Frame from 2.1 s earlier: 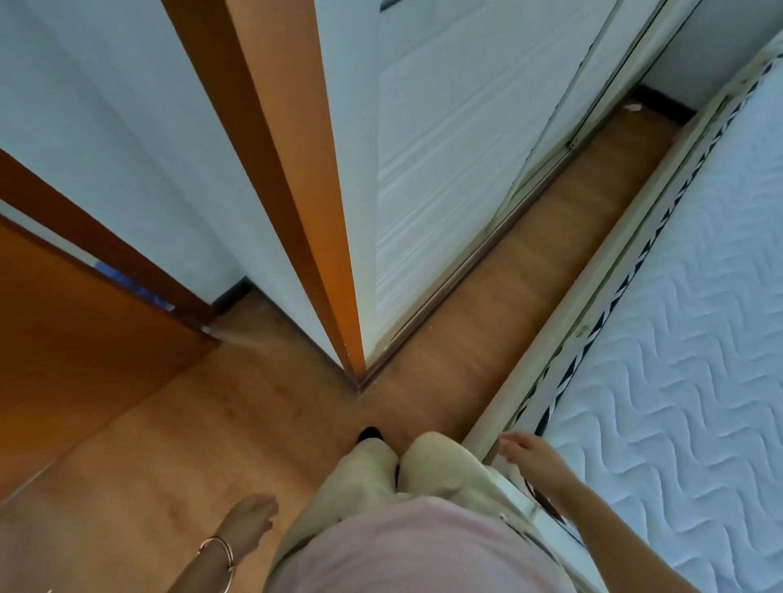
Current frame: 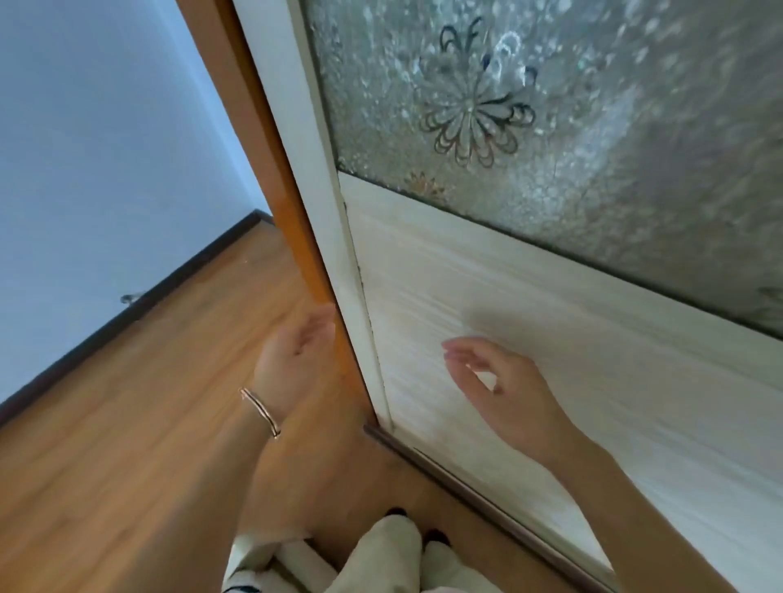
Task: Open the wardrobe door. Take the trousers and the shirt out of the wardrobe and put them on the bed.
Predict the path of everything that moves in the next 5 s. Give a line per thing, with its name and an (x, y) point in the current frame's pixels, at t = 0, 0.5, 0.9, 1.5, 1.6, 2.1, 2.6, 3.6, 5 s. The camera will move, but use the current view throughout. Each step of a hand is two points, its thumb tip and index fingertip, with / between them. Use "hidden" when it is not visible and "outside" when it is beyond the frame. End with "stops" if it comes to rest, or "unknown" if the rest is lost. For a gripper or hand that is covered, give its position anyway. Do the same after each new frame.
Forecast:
white sliding wardrobe door: (575, 208) (616, 70) (673, 95) outside outside hidden hidden hidden hidden
left hand: (324, 320)/(333, 302) (327, 48)/outside outside (730, 93)/outside outside unknown
right hand: (447, 357)/(432, 348) (433, 80)/outside (466, 84)/outside (738, 173)/outside outside unknown

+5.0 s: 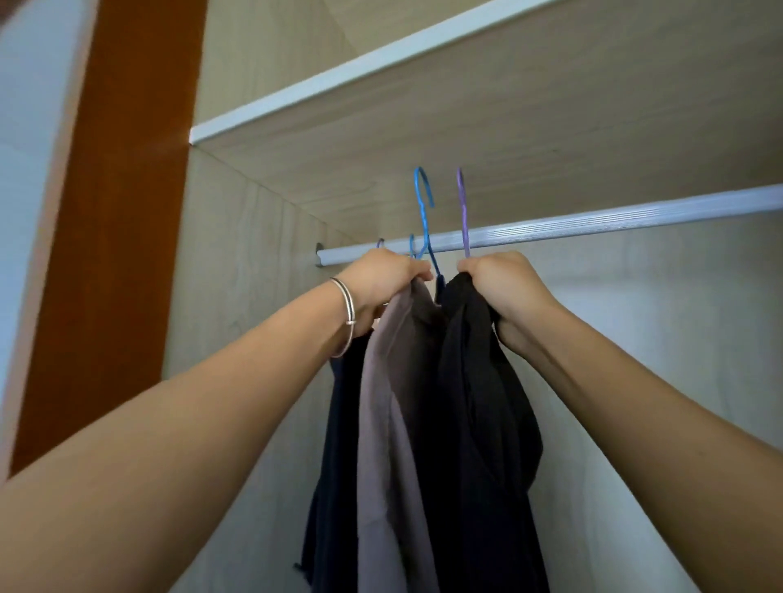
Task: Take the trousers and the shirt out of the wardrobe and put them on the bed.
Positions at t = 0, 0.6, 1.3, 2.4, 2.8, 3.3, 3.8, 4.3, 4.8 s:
black trousers on purple hanger: (483, 440) outside hidden hidden hidden hidden hidden hidden hidden
grey shirt on blue hanger: (394, 440) (123, 484) hidden hidden hidden hidden hidden hidden hidden
left hand: (433, 267)/(435, 281) outside unknown
right hand: (457, 271)/(453, 268) outside unknown

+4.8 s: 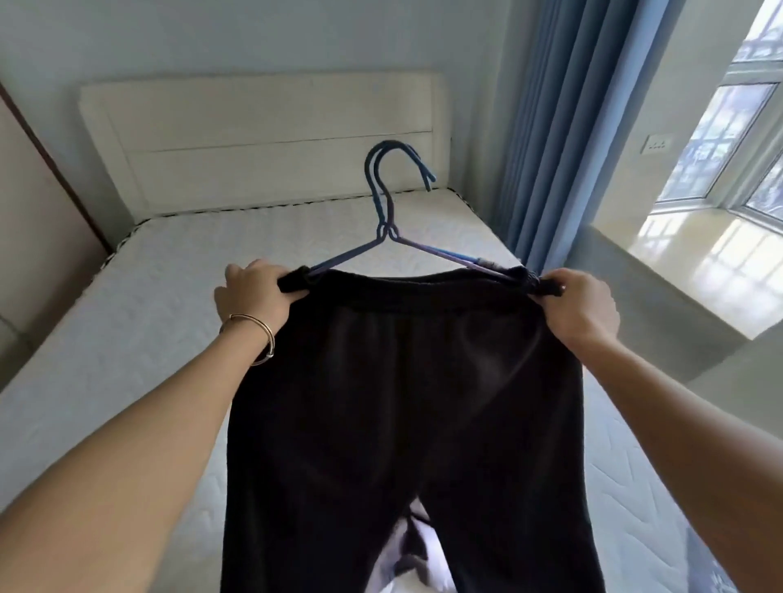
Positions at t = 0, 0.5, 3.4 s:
black trousers on purple hanger: (410, 452) (412, 428) hidden
grey shirt on blue hanger: (412, 544) (413, 479) hidden
left hand: (310, 279)/(296, 285) (332, 326)/(328, 322) unknown
right hand: (535, 288)/(530, 278) (466, 322)/(463, 316) outside

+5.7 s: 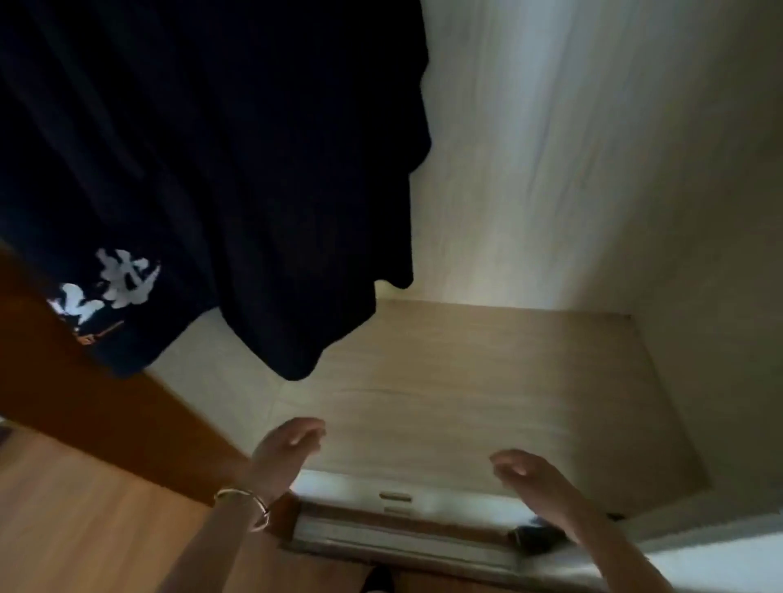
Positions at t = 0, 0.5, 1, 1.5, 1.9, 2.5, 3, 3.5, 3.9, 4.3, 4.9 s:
black Li-Ning shirt and navy shorts on hangers: (232, 147) (232, 147) outside outside (192, 110) outside hidden hidden hidden hidden hidden
left hand: (323, 430)/(335, 425) outside outside unknown
right hand: (490, 466)/(476, 462) outside outside unknown

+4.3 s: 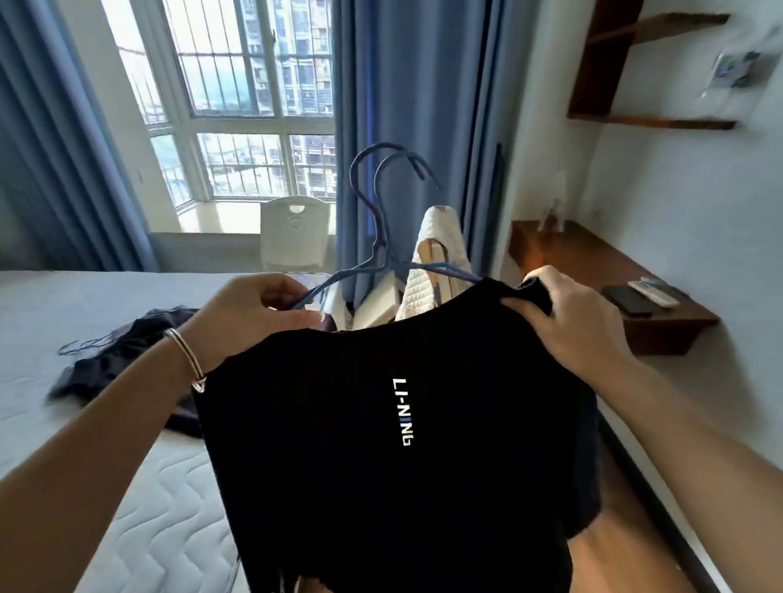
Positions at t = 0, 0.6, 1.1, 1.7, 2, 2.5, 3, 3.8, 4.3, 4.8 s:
black Li-Ning shirt and navy shorts on hangers: (404, 459) (251, 345) (200, 296) (48, 339) (24, 388) (3, 454) (39, 485) (39, 485) (106, 533) (102, 539)
left hand: (324, 317)/(319, 310) (147, 280)/(128, 261) outside outside outside outside outside (48, 526)/(42, 556) outside outside
right hand: (503, 291)/(523, 278) (269, 232)/(281, 227) (173, 210)/(180, 206) (17, 236)/(21, 234) outside/(10, 302) outside (30, 448)/(18, 440) (141, 440)/(137, 425) (196, 443)/(200, 442) (217, 414)/(223, 415)

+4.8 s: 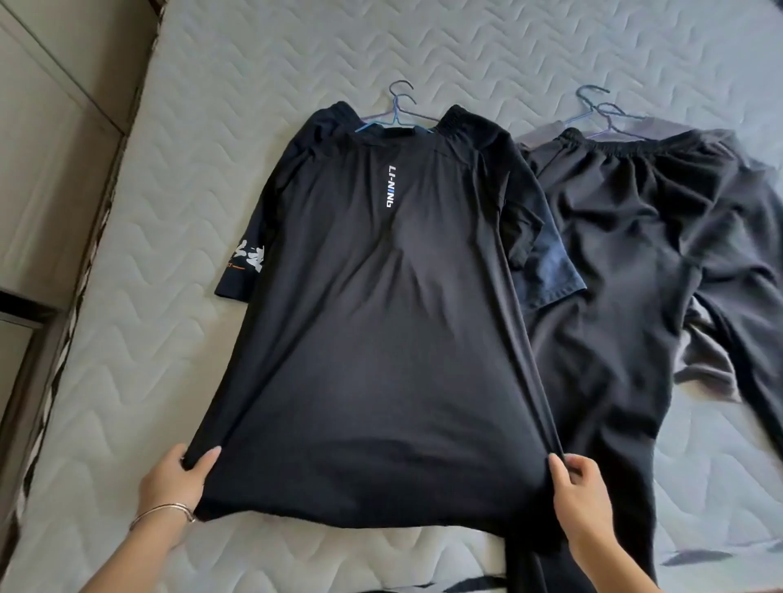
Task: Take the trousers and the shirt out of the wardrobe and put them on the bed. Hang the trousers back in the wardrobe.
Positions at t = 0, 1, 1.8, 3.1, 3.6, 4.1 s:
black trousers on purple hanger: (655, 300) (655, 300) (655, 300) (577, 327) (638, 323) (606, 313)
black Li-Ning shirt and navy shorts on hangers: (385, 324) (314, 300) stops
left hand: (213, 448)/(201, 463) outside (692, 424)/(711, 423) (618, 227)/(597, 219) outside unknown
right hand: (551, 455)/(556, 455) outside outside (708, 117)/(698, 126) outside unknown

